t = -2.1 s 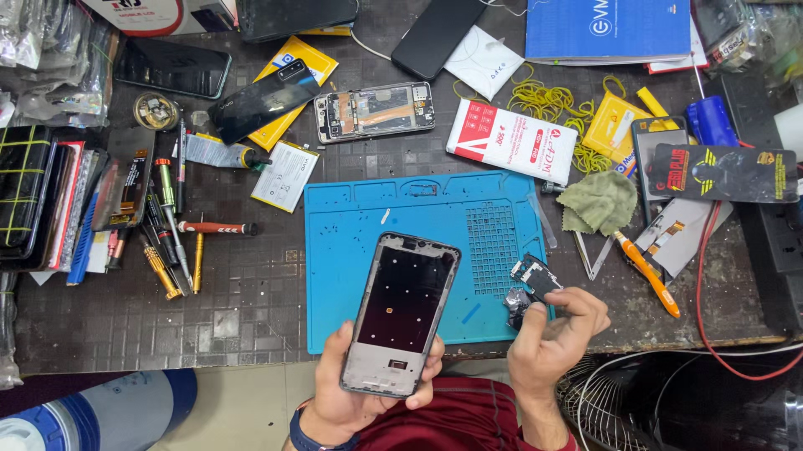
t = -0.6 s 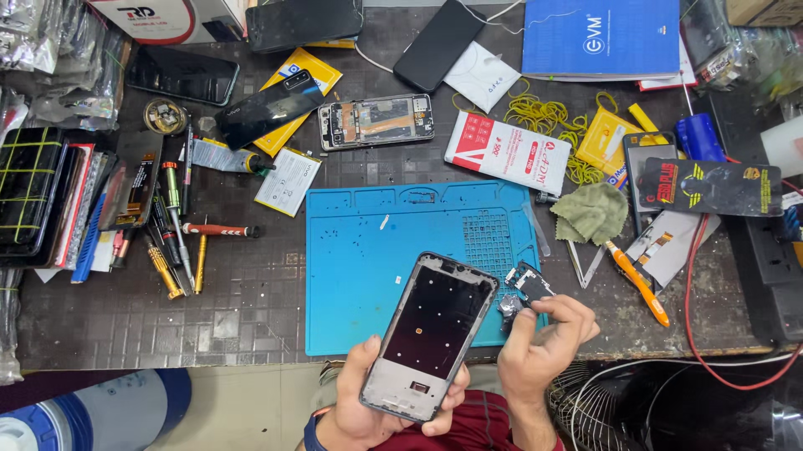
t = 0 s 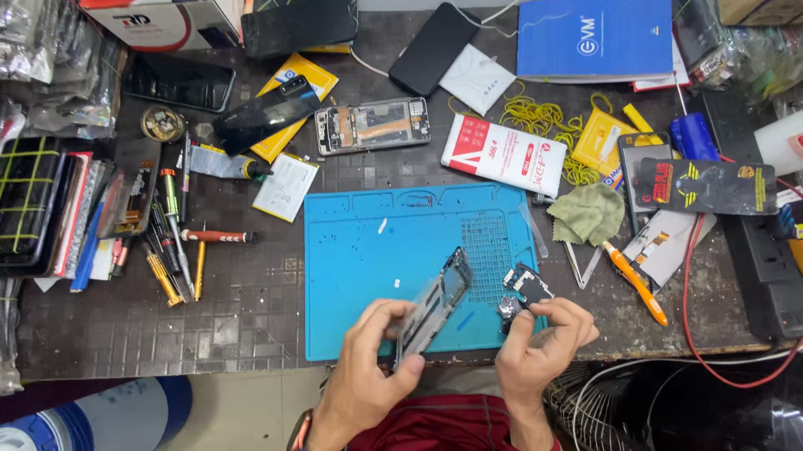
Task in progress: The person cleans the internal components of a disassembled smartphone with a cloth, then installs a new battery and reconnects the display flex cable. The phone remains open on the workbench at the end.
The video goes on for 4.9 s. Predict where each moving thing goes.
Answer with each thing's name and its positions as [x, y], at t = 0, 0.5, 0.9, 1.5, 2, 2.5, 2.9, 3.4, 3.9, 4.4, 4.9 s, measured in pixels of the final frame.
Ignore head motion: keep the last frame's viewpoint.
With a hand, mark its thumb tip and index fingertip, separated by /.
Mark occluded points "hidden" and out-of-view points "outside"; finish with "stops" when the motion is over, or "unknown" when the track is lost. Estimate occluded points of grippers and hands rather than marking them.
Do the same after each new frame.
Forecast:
phone chassis with orange flex cable and copper-covered board: [430, 308] [420, 302] [416, 296] [413, 290] [414, 283] stops
left hand: [422, 357]/[410, 312] [413, 335]/[391, 277] [413, 330]/[391, 274] [406, 328]/[402, 290] [406, 325]/[403, 315] [406, 322]/[400, 314] [404, 321]/[399, 314] [403, 319]/[397, 320] [403, 320]/[397, 314] [405, 319]/[398, 311] [404, 313]/[397, 308]
right hand: [525, 313]/[533, 309] [530, 317]/[549, 308] [529, 317]/[544, 309] [525, 316]/[539, 310] [527, 314]/[542, 306] [519, 309]/[527, 305] [519, 308]/[526, 307] [520, 311]/[530, 306] [494, 321]/[490, 316] [435, 404]/[432, 393] [448, 411]/[443, 380]

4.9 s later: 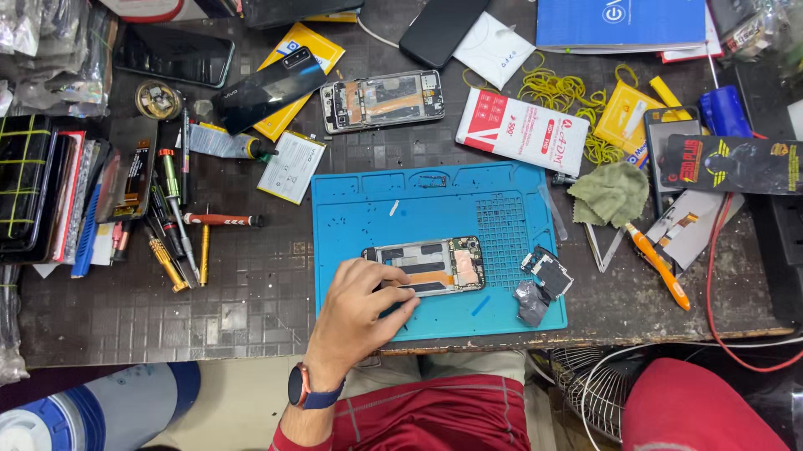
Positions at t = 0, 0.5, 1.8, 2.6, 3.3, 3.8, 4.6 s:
phone chassis with orange flex cable and copper-covered board: [424, 268] [424, 268] [424, 268] [419, 271] [379, 277] [404, 267] [444, 274]
black motherboard cover with graphite foil: [540, 284] [540, 284] [613, 255] [594, 263] stops
left hand: [413, 302]/[406, 297] [411, 307]/[405, 300] [412, 305]/[405, 300] [400, 308]/[400, 302] [336, 280]/[329, 275] [348, 268]/[364, 255] [411, 296]/[398, 280]
right hand: [462, 404]/[456, 372] [483, 417]/[468, 365] [613, 259]/[647, 254] [633, 264]/[642, 258] [646, 265]/[641, 257] [654, 272]/[649, 260] [507, 285]/[512, 265]

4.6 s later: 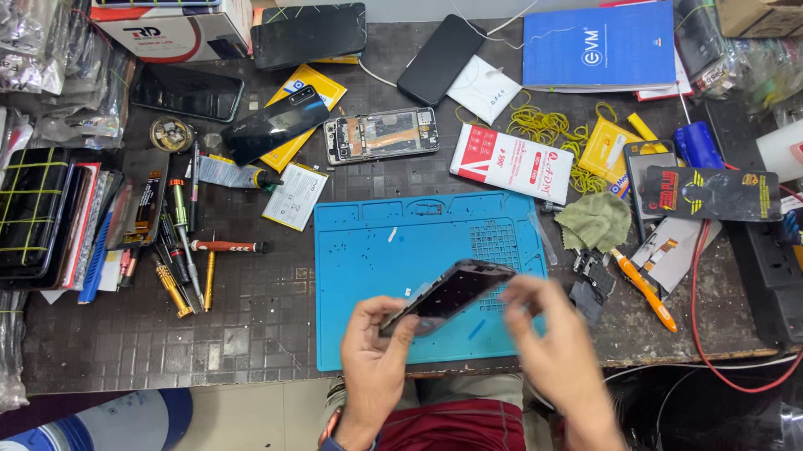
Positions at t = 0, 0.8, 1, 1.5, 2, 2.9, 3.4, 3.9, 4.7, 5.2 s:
red and white ADM display pouch: [512, 164] [513, 158] [511, 155] [518, 159] [492, 208] [326, 366] [297, 409] [230, 424] [214, 297] [239, 300]
replacement display with blue backing and orange flex cable: hidden hidden hidden hidden hidden hidden [393, 366] [393, 387] [484, 336] [474, 385]
left hand: [413, 319]/[401, 303] [420, 333]/[433, 319] [433, 339]/[434, 326] [434, 343]/[429, 335] [431, 333]/[385, 272] [357, 403]/[303, 284] outside/[271, 331] [188, 449]/[190, 360] [201, 308]/[129, 335] [383, 342]/[355, 292]
right hand: [507, 308]/[511, 288] [523, 199]/[537, 137] [526, 193]/[536, 133] [533, 186]/[554, 116] [500, 255]/[517, 200] [409, 348]/[374, 353] [402, 371]/[372, 358] [415, 387]/[396, 358] [512, 367]/[529, 348] [504, 426]/[519, 407]

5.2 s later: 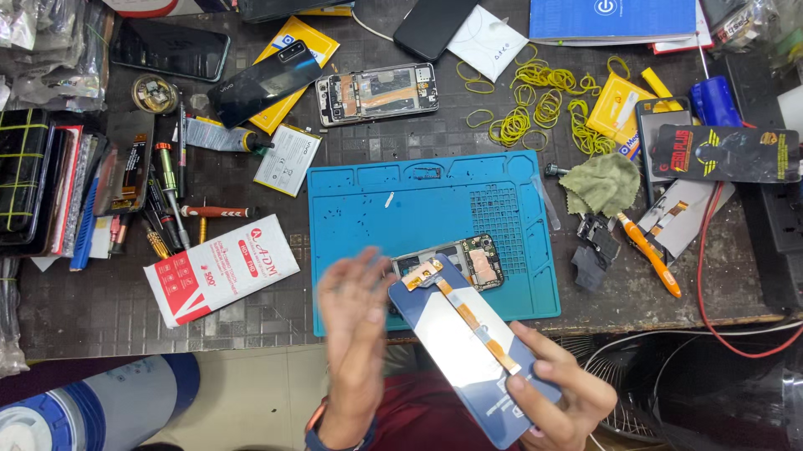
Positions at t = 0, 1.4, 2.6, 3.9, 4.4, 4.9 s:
replacement display with blue backing and orange flex cable: [470, 352] [444, 358] [446, 354] [438, 341] stops
left hand: [377, 310]/[348, 259] [444, 292]/[461, 275] [467, 309]/[477, 290] [423, 267]/[450, 249] [408, 261]/[463, 248] [375, 258]/[457, 245]
right hand: [500, 391]/[516, 374] [482, 339]/[496, 328] [479, 309]/[489, 299] [499, 339]/[493, 314] [469, 365]/[461, 349] [471, 371]/[461, 355]

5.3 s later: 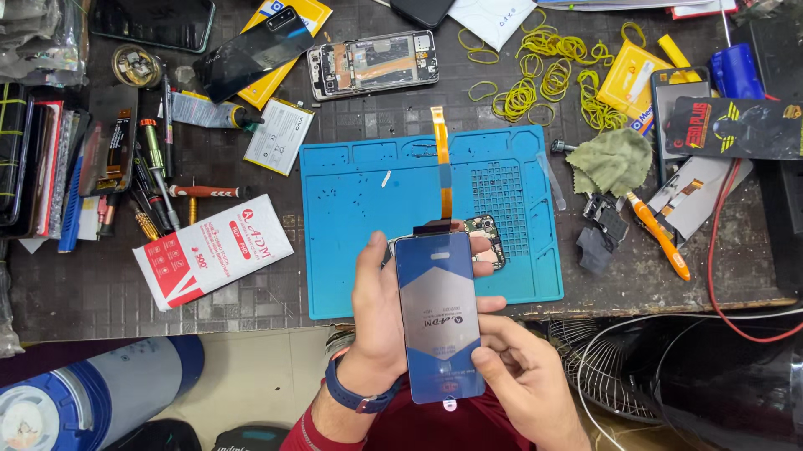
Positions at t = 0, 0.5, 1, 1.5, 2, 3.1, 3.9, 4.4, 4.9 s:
replacement display with blue backing and orange flex cable: [439, 317] [432, 291] [428, 278] [419, 275] [421, 276] [435, 290] [444, 295] [444, 301] [445, 308]
clear protective film with blue tab: hidden hidden hidden hidden hidden hidden [654, 174] [693, 64] [640, 117]
left hand: [374, 233]/[461, 228] [370, 209]/[437, 196] [360, 210]/[426, 190] [355, 240]/[392, 200] [359, 239]/[385, 204] [387, 226]/[413, 210] [394, 226]/[440, 208] [403, 231]/[440, 215] [407, 235]/[448, 222]
right hand: [476, 351]/[464, 326] [493, 343]/[505, 312] [434, 369]/[461, 336] [436, 348]/[456, 326] [440, 343]/[453, 333] [505, 290]/[514, 273] [668, 190]/[663, 197] [747, 137]/[731, 153] [586, 199]/[599, 197]

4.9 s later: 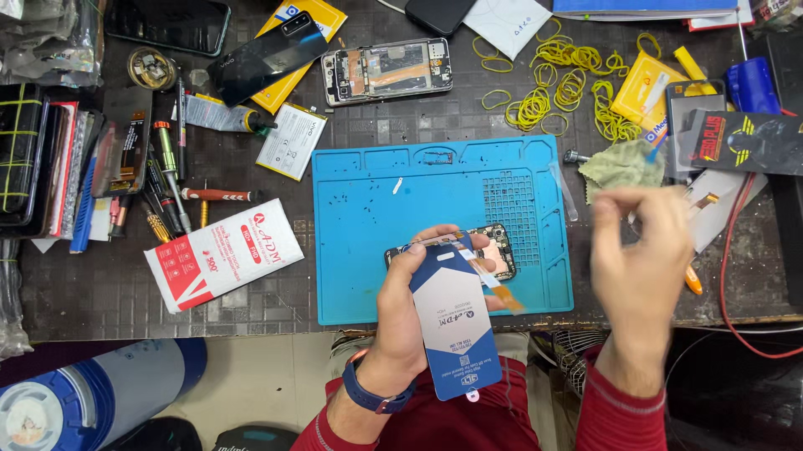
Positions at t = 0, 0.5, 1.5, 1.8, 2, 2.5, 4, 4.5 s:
replacement display with blue backing and orange flex cable: [453, 317] [457, 326] [458, 335] [458, 335] [459, 336] [459, 337] [447, 318] [445, 305]
left hand: [417, 242]/[458, 230] [422, 251]/[475, 244] [430, 260]/[491, 270] [432, 264]/[492, 272] [430, 266]/[491, 270] [430, 266]/[490, 271] [452, 260]/[465, 243] [434, 255]/[436, 230]
right hand: [598, 210]/[611, 207] [481, 283]/[485, 255] [481, 295]/[486, 285] [481, 297]/[481, 289] [479, 294]/[477, 290] [476, 297]/[476, 290] [478, 342]/[460, 321] [488, 368]/[509, 341]

